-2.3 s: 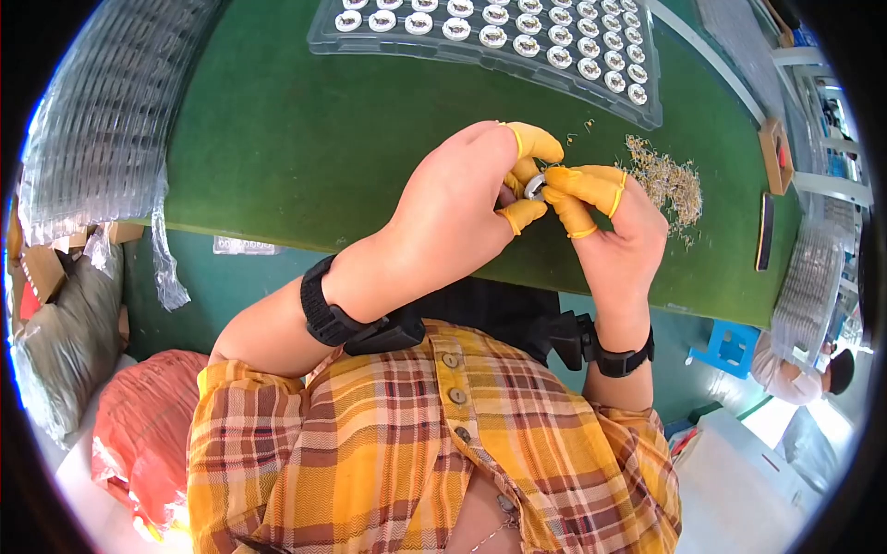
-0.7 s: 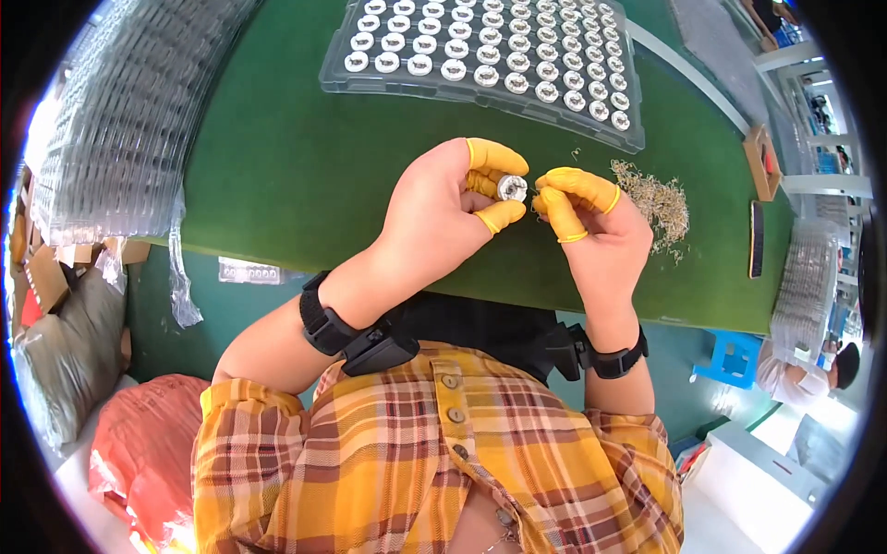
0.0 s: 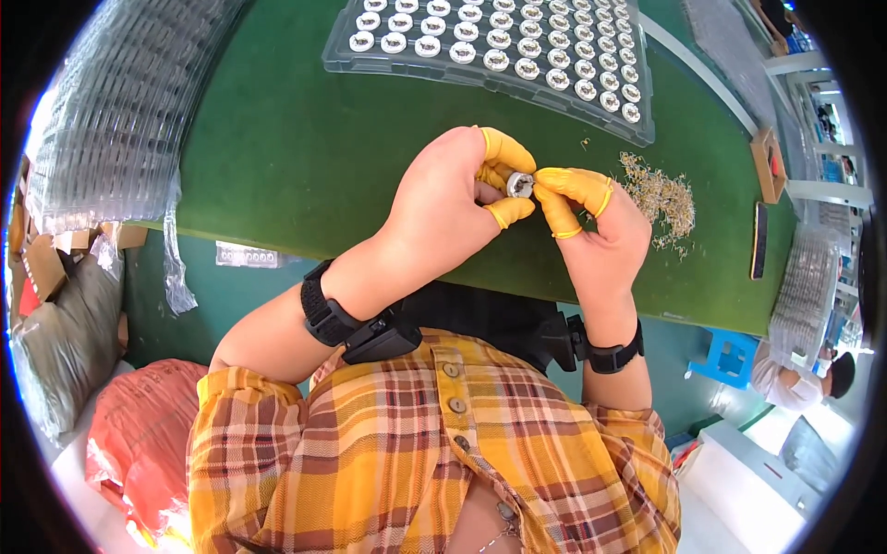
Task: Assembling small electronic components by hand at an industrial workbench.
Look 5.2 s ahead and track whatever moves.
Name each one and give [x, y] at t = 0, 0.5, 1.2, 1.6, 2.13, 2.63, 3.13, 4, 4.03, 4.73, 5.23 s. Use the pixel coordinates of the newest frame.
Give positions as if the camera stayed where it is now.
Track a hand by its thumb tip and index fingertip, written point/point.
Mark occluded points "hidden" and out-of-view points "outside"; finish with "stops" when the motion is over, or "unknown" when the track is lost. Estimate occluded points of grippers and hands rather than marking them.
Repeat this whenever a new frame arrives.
round white and silver component: [520, 184] [526, 189] [523, 200] [521, 178] outside hidden hidden hidden hidden hidden hidden
round white and silver component: hidden hidden hidden hidden hidden hidden [530, 5] [512, 173] [512, 174] [511, 194] [476, 196]
left hand: [517, 205]/[520, 163] [525, 205]/[525, 163] [517, 211]/[547, 164] [519, 194]/[545, 135] [465, 6]/outside outside outside [511, 195]/[512, 146] [511, 196]/[512, 148] [507, 211]/[514, 166] [473, 218]/[493, 176]
right hand: [543, 193]/[549, 176] [544, 196]/[554, 179] [544, 207]/[548, 186] [541, 184]/[542, 163] outside [581, 53]/[585, 50] [598, 171]/[602, 162] [544, 178]/[547, 156] [544, 179]/[548, 157] [532, 200]/[538, 179] [563, 191]/[568, 177]

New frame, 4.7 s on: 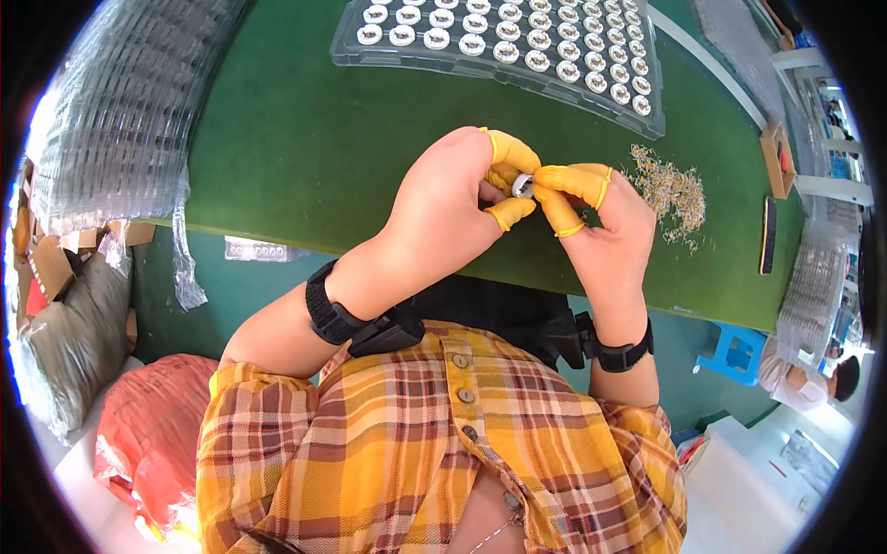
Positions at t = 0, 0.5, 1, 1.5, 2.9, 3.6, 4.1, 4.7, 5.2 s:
round white and silver component: [523, 186] [487, 188] [508, 168] [516, 179] [564, 13] hidden hidden hidden hidden
round white and silver component: hidden hidden hidden hidden hidden hidden [522, 41] [542, 221] [540, 180]
left hand: [519, 203]/[526, 158] [485, 210]/[504, 168] [514, 185]/[520, 144] [517, 199]/[518, 153] [483, 36]/[489, 4] outside [526, 38]/[540, 23] [525, 223]/[550, 204] [535, 199]/[546, 156]
right hand: [544, 192]/[550, 171] [575, 183]/[580, 168] [558, 183]/[562, 169] [548, 187]/[550, 162] [571, 9]/[580, 9] outside/[580, 1] [613, 178]/[614, 166] [592, 176]/[591, 168] [572, 187]/[578, 166]

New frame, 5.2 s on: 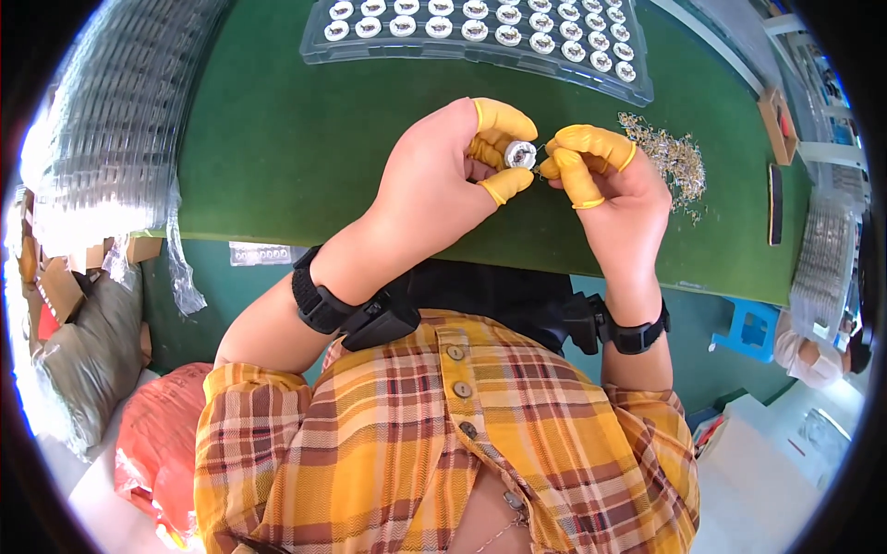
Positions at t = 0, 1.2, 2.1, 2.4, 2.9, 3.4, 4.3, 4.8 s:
round white and silver component: [520, 155] [528, 167] [531, 184] [491, 178] [490, 138] [512, 138] [514, 156] [516, 164]
left hand: [517, 175]/[523, 130] [526, 188]/[524, 147] [529, 201]/[543, 146] [488, 196]/[502, 152] [505, 156]/[503, 115] [518, 158]/[512, 111] [525, 174]/[513, 135] [515, 184]/[525, 119]
right hand: [554, 160]/[558, 137] [549, 167]/[560, 153] [547, 182]/[555, 164] [574, 154]/[574, 137] [548, 156]/[546, 134] [557, 144]/[558, 120] [537, 159]/[543, 140] [537, 168]/[537, 143]

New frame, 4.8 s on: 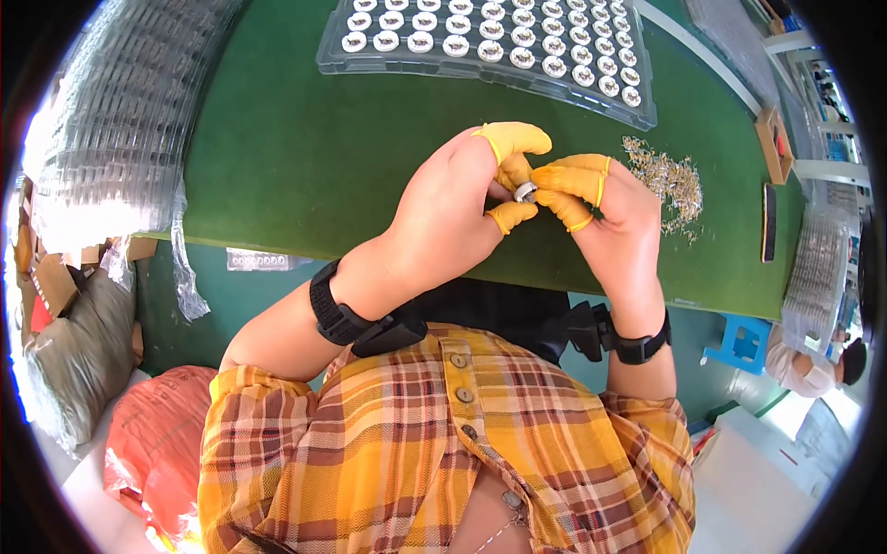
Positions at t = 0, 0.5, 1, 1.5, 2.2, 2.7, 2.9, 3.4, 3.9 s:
round white and silver component: [525, 191] [534, 50] outside hidden hidden hidden hidden hidden hidden
round white and silver component: hidden hidden hidden outside [525, 221] [521, 196] [533, 232] [488, 189] [502, 190]
left hand: [522, 210]/[536, 148] [492, 83]/[494, 22] outside outside [504, 223]/[536, 205] [499, 207]/[531, 181] [500, 227]/[537, 207] [486, 203]/[497, 167] [507, 207]/[503, 165]
right hand: [544, 195]/[547, 172] [552, 48]/[549, 47] outside outside [564, 205]/[568, 194] [565, 205]/[571, 193] [568, 196]/[572, 183] [566, 210]/[561, 200] [536, 200]/[538, 178]

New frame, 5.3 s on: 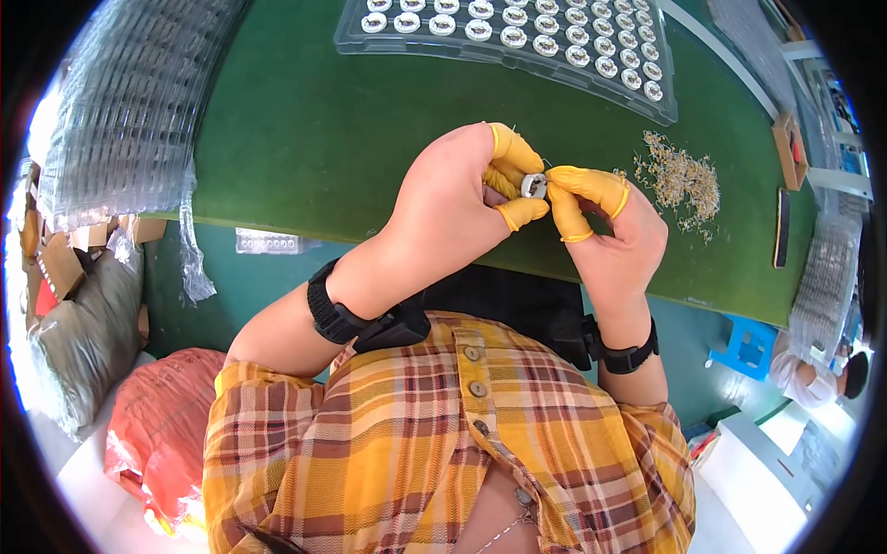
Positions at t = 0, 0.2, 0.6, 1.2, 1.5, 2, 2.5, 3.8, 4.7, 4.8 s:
round white and silver component: [534, 186] [534, 189] [533, 188] [534, 197] [535, 205] [505, 180] [511, 163] [555, 141] outside outside
left hand: [531, 207]/[529, 162] [530, 211]/[527, 166] [532, 210]/[525, 164] [531, 213]/[537, 168] [520, 209]/[553, 181] [508, 194]/[512, 143] [516, 184]/[515, 135] [528, 166]/[542, 85] outside outside
right hand: [552, 193]/[559, 174] [552, 193]/[559, 175] [555, 195]/[560, 178] [552, 203]/[559, 182] [549, 212]/[557, 188] [561, 163]/[555, 150] [553, 174]/[552, 151] [575, 137]/[577, 125] outside outside

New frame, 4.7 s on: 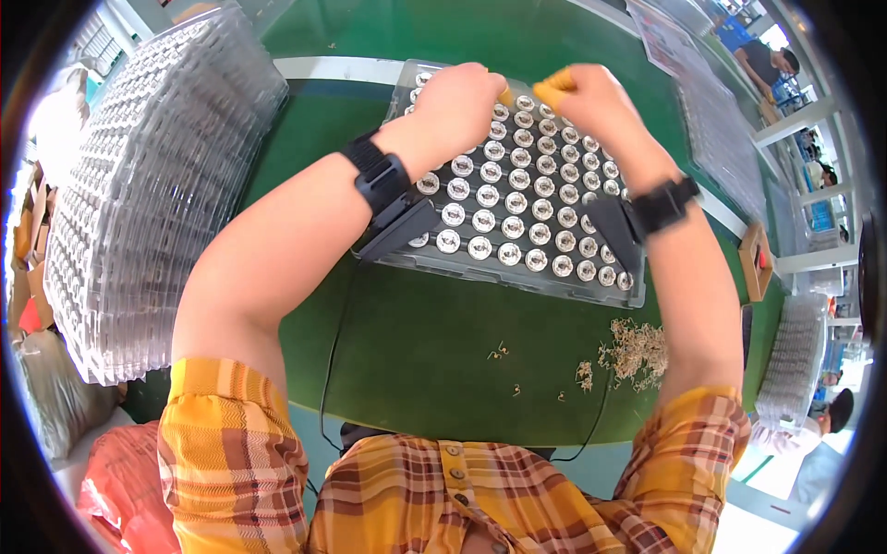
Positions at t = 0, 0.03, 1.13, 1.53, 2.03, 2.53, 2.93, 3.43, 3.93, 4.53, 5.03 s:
round white and silver component: hidden hidden [465, 349] [479, 348] [501, 335] [498, 351] [500, 353] [499, 377] [449, 343] [486, 332] [493, 355]
left hand: [477, 110]/[487, 103] [477, 108]/[491, 103] [463, 365]/[468, 331] [479, 362]/[480, 327] [500, 350]/[500, 313] [498, 366]/[499, 328] [498, 365]/[499, 333] [488, 381]/[513, 357] [458, 359]/[457, 318] [486, 348]/[485, 308] [495, 369]/[493, 334]
right hand: [532, 99]/[545, 98] [541, 111]/[551, 110] [538, 328]/[535, 317] [530, 343]/[529, 333] [528, 344]/[535, 329] [518, 353]/[527, 343] [518, 357]/[529, 350] [513, 377]/[520, 365] [505, 333]/[507, 328] [521, 347]/[521, 330] [514, 361]/[519, 350]

